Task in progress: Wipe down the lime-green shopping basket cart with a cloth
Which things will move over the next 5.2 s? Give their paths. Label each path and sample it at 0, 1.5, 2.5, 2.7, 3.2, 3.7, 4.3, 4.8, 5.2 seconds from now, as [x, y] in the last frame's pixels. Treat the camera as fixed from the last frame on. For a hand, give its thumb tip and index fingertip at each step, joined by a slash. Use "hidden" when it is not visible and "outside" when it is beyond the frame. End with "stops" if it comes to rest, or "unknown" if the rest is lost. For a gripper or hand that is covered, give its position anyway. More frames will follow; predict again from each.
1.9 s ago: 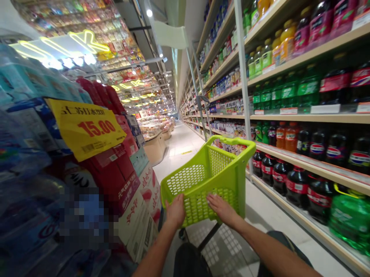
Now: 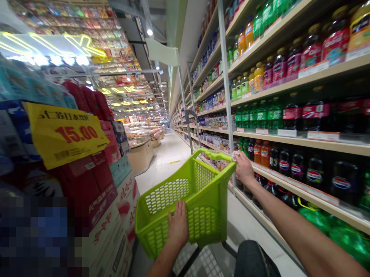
lime-green shopping cart: [186, 202] [186, 206] [196, 198] [192, 200] [196, 195] [197, 191] [199, 196] stops
small whitish cloth: [235, 156] [187, 198] [176, 210] [194, 194] [197, 197] [204, 199] [203, 215] [214, 214] [202, 215]
left hand: [180, 230]/[183, 204] [170, 237]/[168, 215] [163, 247]/[159, 223] [163, 247]/[159, 222] [166, 243]/[168, 220] [186, 243]/[187, 223] [181, 242]/[186, 220] [183, 244]/[189, 220] [185, 245]/[192, 223]
right hand: [237, 166]/[231, 158] [196, 202]/[187, 197] [186, 213]/[176, 210] [196, 203]/[187, 197] [201, 206]/[192, 198] [209, 203]/[200, 197] [211, 225]/[201, 216] [217, 224]/[207, 213] [208, 225]/[200, 215]

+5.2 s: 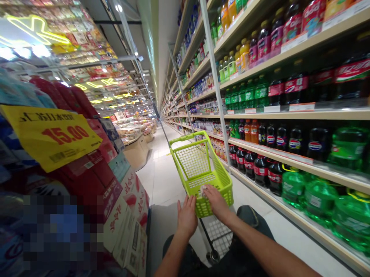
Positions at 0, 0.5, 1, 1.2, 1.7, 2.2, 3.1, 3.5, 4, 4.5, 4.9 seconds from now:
small whitish cloth: [203, 190] [207, 198] [209, 199] [187, 202] [186, 202] [194, 199] [211, 189] [216, 187] [204, 190] [203, 189] [187, 190]
left hand: [192, 215]/[195, 198] [202, 200]/[205, 189] [203, 204]/[210, 192] [183, 208]/[190, 195] [184, 208]/[191, 195] [190, 205]/[195, 193] [210, 198]/[213, 191] [215, 199]/[217, 187] [202, 199]/[206, 189] [202, 197]/[205, 188] [189, 200]/[192, 189]
right hand: [209, 197]/[201, 191] [209, 192]/[207, 181] [217, 192]/[214, 180] [215, 195]/[212, 182] [214, 192]/[212, 180] [216, 193]/[212, 184] [223, 186]/[221, 178] [220, 183]/[218, 175] [217, 188]/[215, 179] [221, 187]/[218, 178] [222, 187]/[220, 178]

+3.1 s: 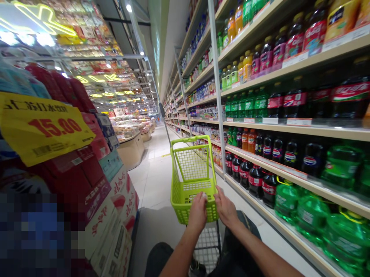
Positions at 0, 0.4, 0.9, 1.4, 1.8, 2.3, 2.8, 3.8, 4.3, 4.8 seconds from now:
small whitish cloth: [204, 197] [209, 194] [197, 197] [195, 196] [178, 196] [183, 195] [187, 193] [196, 202] [224, 191] [222, 194]
left hand: [202, 207]/[206, 199] [207, 207]/[210, 195] [194, 206]/[198, 196] [194, 205]/[198, 195] [180, 207]/[184, 194] unknown
right hand: [217, 195]/[215, 185] [214, 191]/[212, 182] [211, 196]/[209, 186] [214, 196]/[212, 186] [215, 195]/[214, 186] [216, 196]/[214, 186] [218, 198]/[216, 189] [202, 208]/[193, 195] [224, 201]/[216, 192] [226, 208]/[214, 197]

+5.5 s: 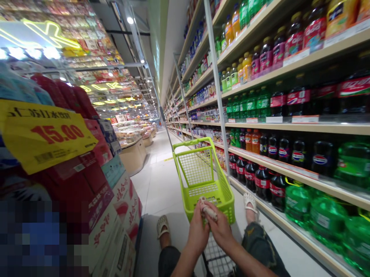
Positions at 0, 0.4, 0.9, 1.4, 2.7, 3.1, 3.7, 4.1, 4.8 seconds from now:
small whitish cloth: [208, 211] [207, 209] [199, 204] [205, 214] [201, 207] [210, 204] [226, 218] [198, 206] [225, 223]
left hand: [205, 220]/[201, 200] [210, 208]/[210, 202] [199, 203]/[196, 196] [207, 212]/[208, 208] [194, 226]/[196, 207] [195, 226]/[195, 206] [195, 225]/[195, 203] [189, 221]/[196, 200] [187, 222]/[195, 204]
right hand: [209, 212]/[204, 201] [217, 222]/[208, 204] [208, 212]/[205, 204] [211, 207]/[207, 205] [212, 215]/[199, 204] [220, 209]/[210, 202] [231, 227]/[223, 224] [205, 218]/[198, 215] [227, 230]/[218, 228]

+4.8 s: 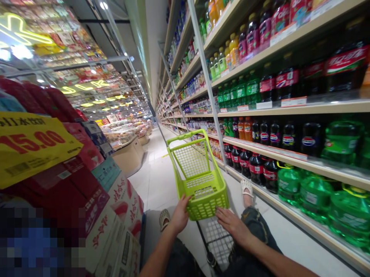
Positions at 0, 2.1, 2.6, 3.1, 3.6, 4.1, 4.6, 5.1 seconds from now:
lime-green shopping cart: [198, 175] [194, 185] [192, 186] [188, 188] stops
small whitish cloth: [219, 212] [225, 174] [222, 180] [219, 186] [215, 193] [226, 174] [187, 179] [173, 181]
right hand: [221, 219]/[213, 218] [231, 178]/[224, 179] unknown

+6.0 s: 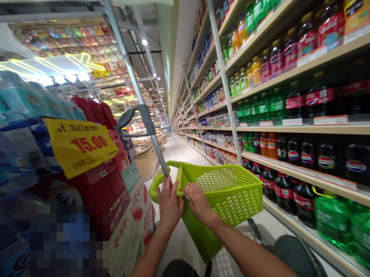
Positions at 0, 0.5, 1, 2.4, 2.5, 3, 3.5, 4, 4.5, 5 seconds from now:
lime-green shopping cart: [209, 202] [208, 201] [205, 203] [211, 205] [211, 205] [220, 207] [215, 214] [216, 209] [216, 202] [217, 204]
small whitish cloth: [186, 191] [211, 191] [238, 184] [248, 187] [231, 190] [209, 197] [140, 143] [148, 150] [185, 234] [192, 227]
left hand: [178, 197]/[177, 183] [195, 205]/[195, 189] [194, 207]/[195, 192] [198, 212]/[198, 194] [200, 213]/[200, 194] [166, 203]/[165, 191] [163, 205]/[165, 192] [165, 203]/[164, 190] [167, 206]/[164, 191] [165, 210]/[164, 194]
right hand: [193, 196]/[186, 188] [217, 192]/[210, 187] [241, 188]/[234, 183] [250, 193]/[239, 185] [238, 195]/[228, 187] [217, 202]/[207, 193] [149, 159]/[139, 158] [158, 167]/[148, 166] [189, 242]/[182, 240] [194, 232]/[187, 230]

